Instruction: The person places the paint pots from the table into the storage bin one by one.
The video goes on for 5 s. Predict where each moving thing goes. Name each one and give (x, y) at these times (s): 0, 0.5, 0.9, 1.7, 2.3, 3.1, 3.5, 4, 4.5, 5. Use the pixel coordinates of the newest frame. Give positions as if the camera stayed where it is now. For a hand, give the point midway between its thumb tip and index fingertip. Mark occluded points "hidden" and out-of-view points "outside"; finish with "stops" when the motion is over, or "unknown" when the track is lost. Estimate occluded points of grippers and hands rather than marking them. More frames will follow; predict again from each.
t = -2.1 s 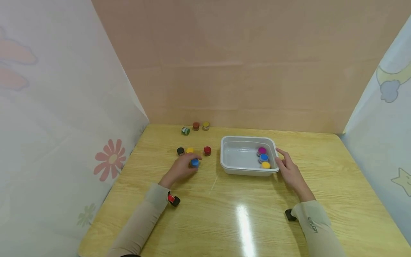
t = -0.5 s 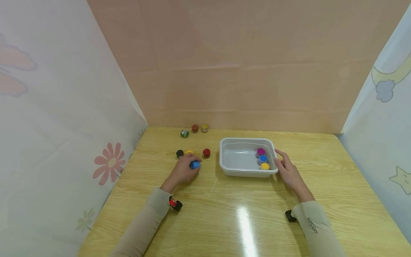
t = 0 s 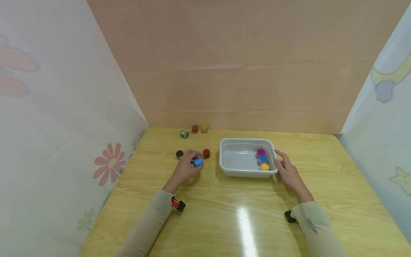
light blue paint pot: (198, 163) (200, 163) (203, 163) (209, 159) (212, 159) (219, 158) (227, 156) (239, 153) (247, 149) (253, 148)
left hand: (206, 162) (208, 164) (210, 163) (215, 159) (216, 160) (222, 159) (231, 157) (244, 153) (253, 149) (259, 148)

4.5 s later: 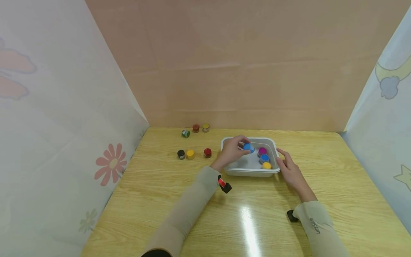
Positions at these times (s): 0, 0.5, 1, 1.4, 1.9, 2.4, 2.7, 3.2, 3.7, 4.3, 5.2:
left hand: (255, 148) (261, 147) (261, 149) (260, 152) (260, 153) (260, 153) (261, 153) (260, 152) (253, 145) (216, 140) (195, 153)

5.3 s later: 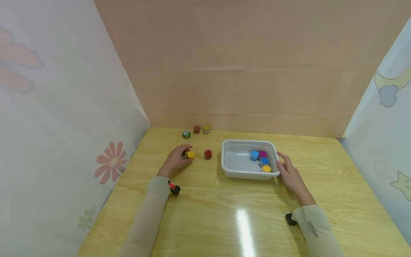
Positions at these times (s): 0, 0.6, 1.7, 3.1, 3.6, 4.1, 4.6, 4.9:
yellow paint pot: (191, 155) (190, 155) (200, 148) (221, 148) (234, 149) (245, 152) (252, 156) (255, 157)
left hand: (195, 154) (195, 157) (206, 148) (227, 148) (241, 151) (253, 154) (260, 159) (262, 160)

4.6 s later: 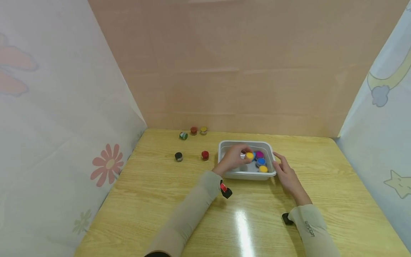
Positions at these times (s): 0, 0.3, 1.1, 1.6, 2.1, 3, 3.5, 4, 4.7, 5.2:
left hand: (256, 159) (258, 160) (257, 162) (257, 164) (256, 164) (258, 163) (258, 162) (253, 152) (217, 143) (209, 149)

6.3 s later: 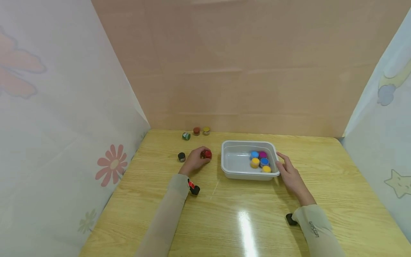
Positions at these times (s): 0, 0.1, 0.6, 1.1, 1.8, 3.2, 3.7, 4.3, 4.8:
dark red paint pot: (207, 154) (207, 153) (207, 148) (210, 145) (213, 144) (243, 155) (252, 161) (256, 164) (257, 166)
left hand: (213, 156) (213, 156) (214, 149) (217, 146) (220, 144) (250, 157) (260, 163) (263, 168) (264, 170)

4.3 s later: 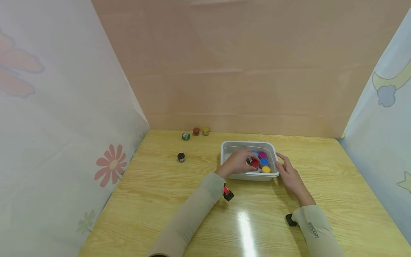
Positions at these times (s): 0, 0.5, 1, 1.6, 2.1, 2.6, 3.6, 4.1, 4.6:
left hand: (263, 168) (263, 170) (263, 172) (264, 172) (265, 172) (264, 167) (228, 145) (198, 146) (185, 153)

